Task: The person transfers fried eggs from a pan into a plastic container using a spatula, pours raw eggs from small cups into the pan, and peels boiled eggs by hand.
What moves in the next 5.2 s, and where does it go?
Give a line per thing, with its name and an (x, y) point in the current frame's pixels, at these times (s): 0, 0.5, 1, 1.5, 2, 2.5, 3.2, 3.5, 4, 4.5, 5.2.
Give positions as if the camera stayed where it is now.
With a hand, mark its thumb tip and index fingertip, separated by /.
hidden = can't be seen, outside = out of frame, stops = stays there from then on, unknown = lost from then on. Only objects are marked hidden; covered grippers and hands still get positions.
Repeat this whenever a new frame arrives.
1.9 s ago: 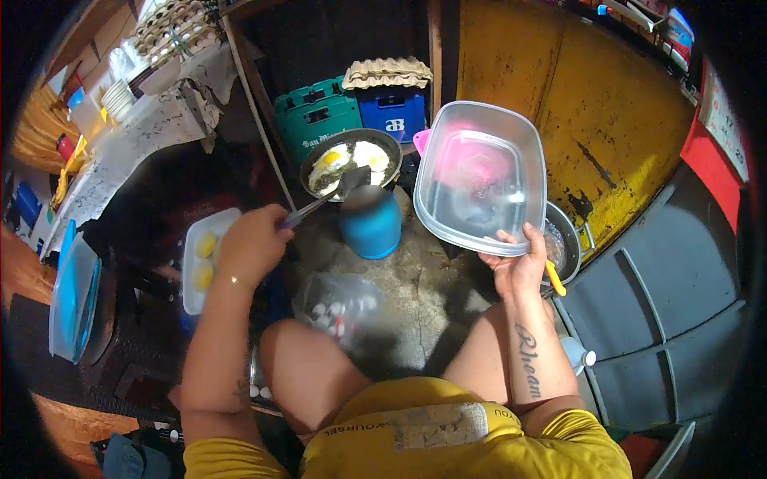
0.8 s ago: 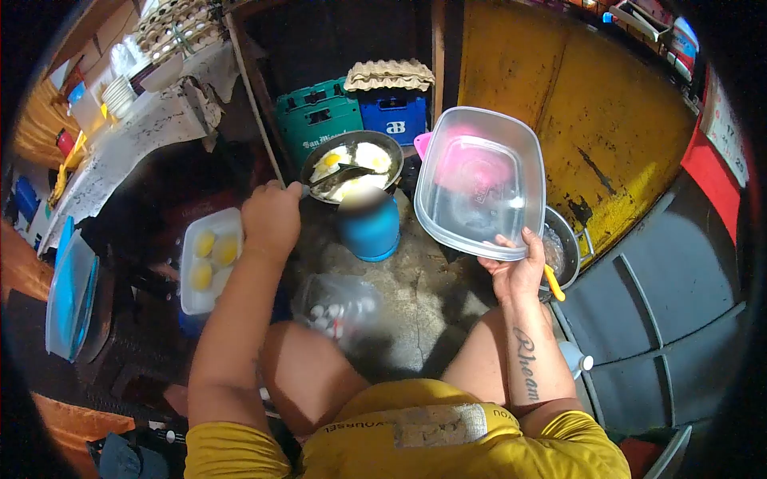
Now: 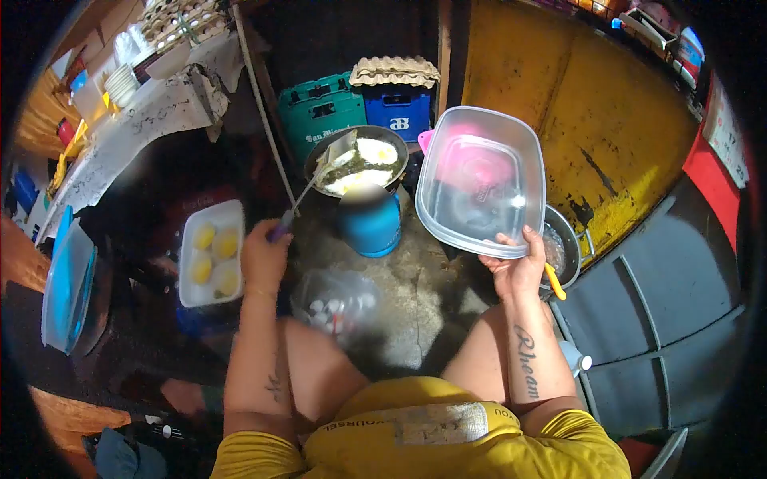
clear plastic container: (482, 181) (464, 184) (465, 185) (470, 185) (472, 185) (480, 184) (480, 185) (481, 184) (473, 185) (477, 186) (480, 187)
metal spatula: (310, 186) (296, 185) (284, 171) (292, 175) (288, 175) (302, 186) (329, 190) (321, 185) (312, 173) (315, 167) (310, 151)
fried egg with trailing white: (358, 181) (358, 181) (358, 181) (358, 181) (358, 181) (373, 171) (382, 168) (378, 164) (360, 153) (365, 147) (365, 129)
left hand: (288, 236)/(275, 224) (260, 227)/(248, 216) (238, 193)/(237, 175) (239, 188)/(243, 172) (237, 179)/(239, 162) (251, 196)/(253, 186) (299, 209)/(294, 199) (290, 205)/(285, 194) (271, 194)/(266, 190) (275, 189)/(270, 192) (268, 174)/(264, 178)
right hand: (527, 227)/(514, 228) (522, 228)/(498, 233) (517, 230)/(511, 222) (518, 230)/(510, 224) (520, 229)/(512, 225) (529, 228)/(519, 224) (531, 228)/(518, 229) (528, 229)/(520, 230) (525, 227)/(511, 230) (521, 227)/(518, 227) (521, 227)/(520, 226)

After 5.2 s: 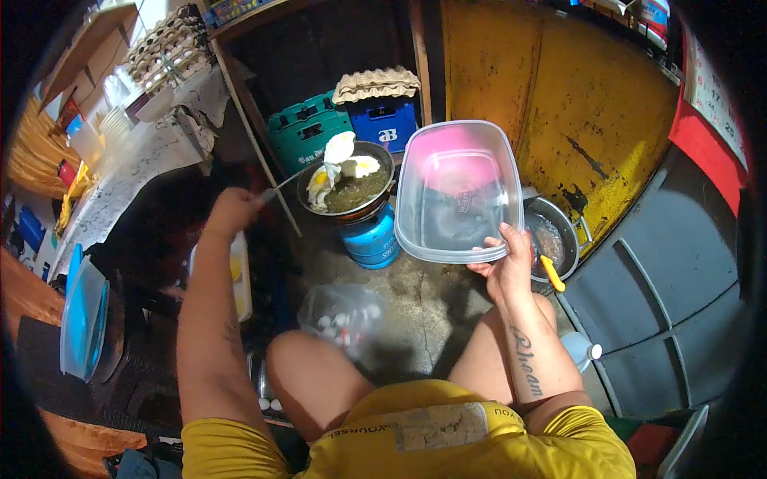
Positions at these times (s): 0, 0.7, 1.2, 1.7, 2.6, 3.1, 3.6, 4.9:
clear plastic container: (459, 190) (460, 191) (459, 190) (459, 191) (460, 192) (461, 194) (462, 193) (442, 204)
metal spatula: (296, 175) (300, 189) (293, 179) (294, 174) (293, 176) (289, 172) (292, 172) (344, 125)
fried egg with trailing white: (339, 150) (340, 161) (332, 151) (333, 148) (332, 149) (329, 144) (333, 143) (403, 98)
left hand: (259, 202)/(257, 205) (265, 215)/(265, 220) (258, 206)/(258, 212) (258, 202)/(258, 205) (256, 197)/(256, 203) (251, 199)/(252, 204) (255, 197)/(255, 203) (283, 151)/(284, 164)
right hand: (504, 225)/(505, 223) (506, 225)/(505, 223) (505, 225)/(505, 223) (505, 224)/(505, 222) (504, 224)/(505, 222) (504, 226)/(506, 221) (506, 226)/(507, 222) (479, 237)/(490, 232)

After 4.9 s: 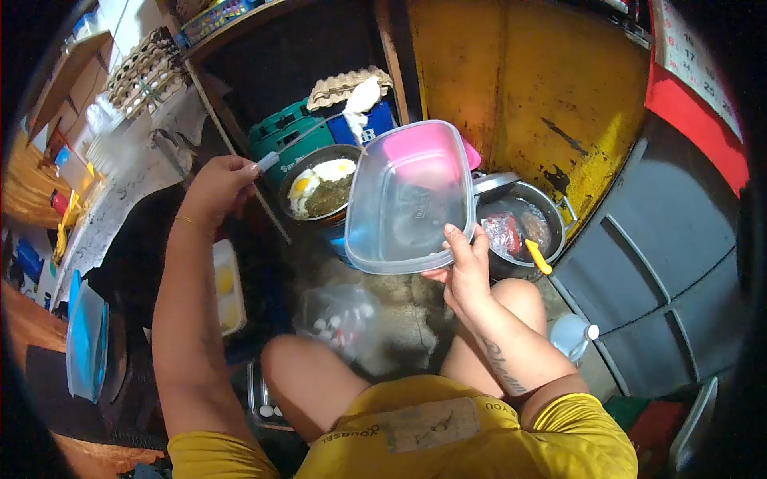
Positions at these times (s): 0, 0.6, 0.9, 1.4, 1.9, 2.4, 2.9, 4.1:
clear plastic container: (411, 198) (415, 199) (415, 201) (423, 202) (420, 201) (461, 172) (462, 176) (454, 182)
metal spatula: (308, 132) (381, 188) (391, 181) (397, 175) (347, 170) (280, 213) (303, 197) (308, 188)
fried egg with trailing white: (362, 98) (439, 174) (443, 177) (454, 187) (450, 187) (491, 161) (488, 166) (479, 170)
left hand: (253, 163)/(255, 175) (338, 208)/(329, 200) (348, 195)/(336, 194) (356, 178)/(344, 172) (284, 196)/(279, 188) (255, 228)/(249, 223) (284, 218)/(279, 213) (284, 210)/(278, 205)
right hand: (449, 227)/(464, 221) (457, 233)/(459, 231) (455, 234)/(460, 231) (463, 231)/(461, 230) (465, 231)/(466, 228) (504, 210)/(503, 206) (508, 210)/(501, 213) (502, 215)/(497, 219)

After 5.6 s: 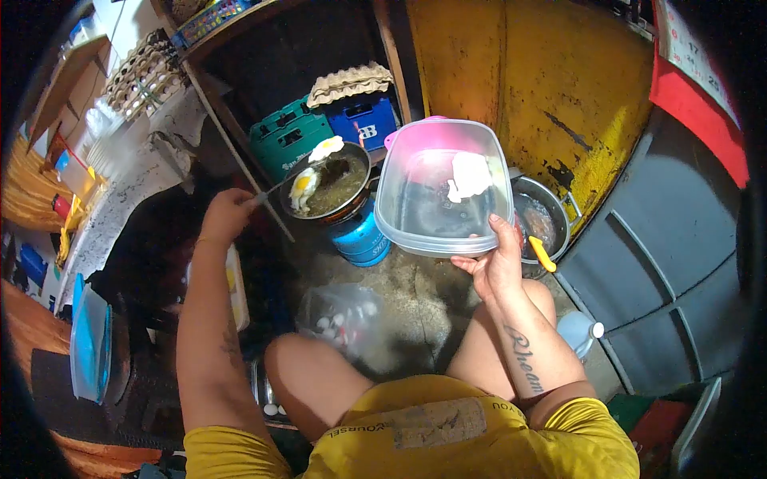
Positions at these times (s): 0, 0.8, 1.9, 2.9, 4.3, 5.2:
clear plastic container: (445, 187) (438, 193) (434, 197) (432, 198) (421, 209) (430, 208)
metal spatula: (288, 178) (288, 183) (285, 186) (275, 192) (335, 201) (350, 187)
fried egg with trailing white: (470, 175) (462, 179) (456, 183) (456, 183) (445, 186) (455, 187)
small fried egg: (325, 148) (327, 153) (325, 158) (308, 163) (403, 193) (418, 189)
left hand: (254, 202)/(251, 199) (253, 207)/(251, 203) (249, 212)/(246, 208) (244, 217)/(241, 215) (278, 209)/(280, 198) (291, 182)/(291, 171)
right hand: (493, 217)/(488, 217) (487, 219)/(483, 221) (483, 222)/(480, 222) (483, 222)/(479, 222) (472, 230)/(470, 224) (476, 231)/(473, 225)

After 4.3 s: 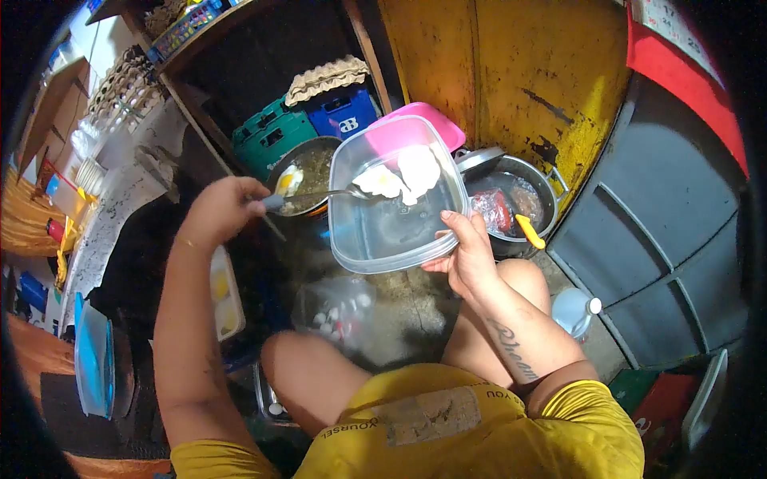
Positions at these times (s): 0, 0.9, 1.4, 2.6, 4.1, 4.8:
clear plastic container: (397, 195) (406, 193) (398, 196) (464, 149) (448, 151) (449, 152)
metal spatula: (312, 195) (324, 180) (314, 177) (238, 193) (254, 190) (260, 196)
fried egg with trailing white: (418, 170) (429, 170) (421, 170) (494, 134) (475, 135) (477, 135)
small fried egg: (378, 181) (391, 175) (384, 182) (454, 129) (435, 131) (438, 131)
left hand: (256, 209)/(258, 197) (265, 181)/(265, 170) (254, 177)/(253, 168) (228, 207)/(226, 204) (222, 175)/(217, 176) (228, 189)/(224, 184)
right hand: (448, 212)/(448, 206) (453, 212)/(453, 207) (444, 213)/(448, 207) (512, 186)/(513, 185) (504, 183)/(494, 185) (506, 186)/(498, 187)

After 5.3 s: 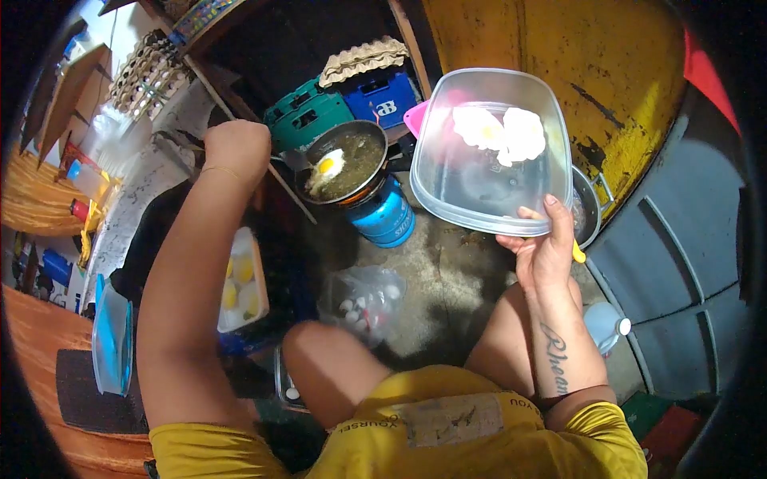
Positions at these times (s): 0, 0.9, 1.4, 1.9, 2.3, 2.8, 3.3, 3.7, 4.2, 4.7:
metal spatula: (277, 159) (303, 211) (302, 202) (303, 182) (308, 176) (283, 198) (307, 205) (318, 202) (310, 175) (313, 200)
fried egg with bright yolk: (327, 168) (327, 168) (318, 164) (330, 148) (341, 147) stops
left hand: (250, 149)/(248, 149) (277, 235)/(276, 231) (288, 223)/(286, 223) (286, 201)/(281, 200) (283, 190)/(274, 190) (247, 220)/(241, 213) (275, 233)/(269, 223) (285, 231)/(280, 222) (278, 205)/(274, 203) (283, 225)/(276, 215)

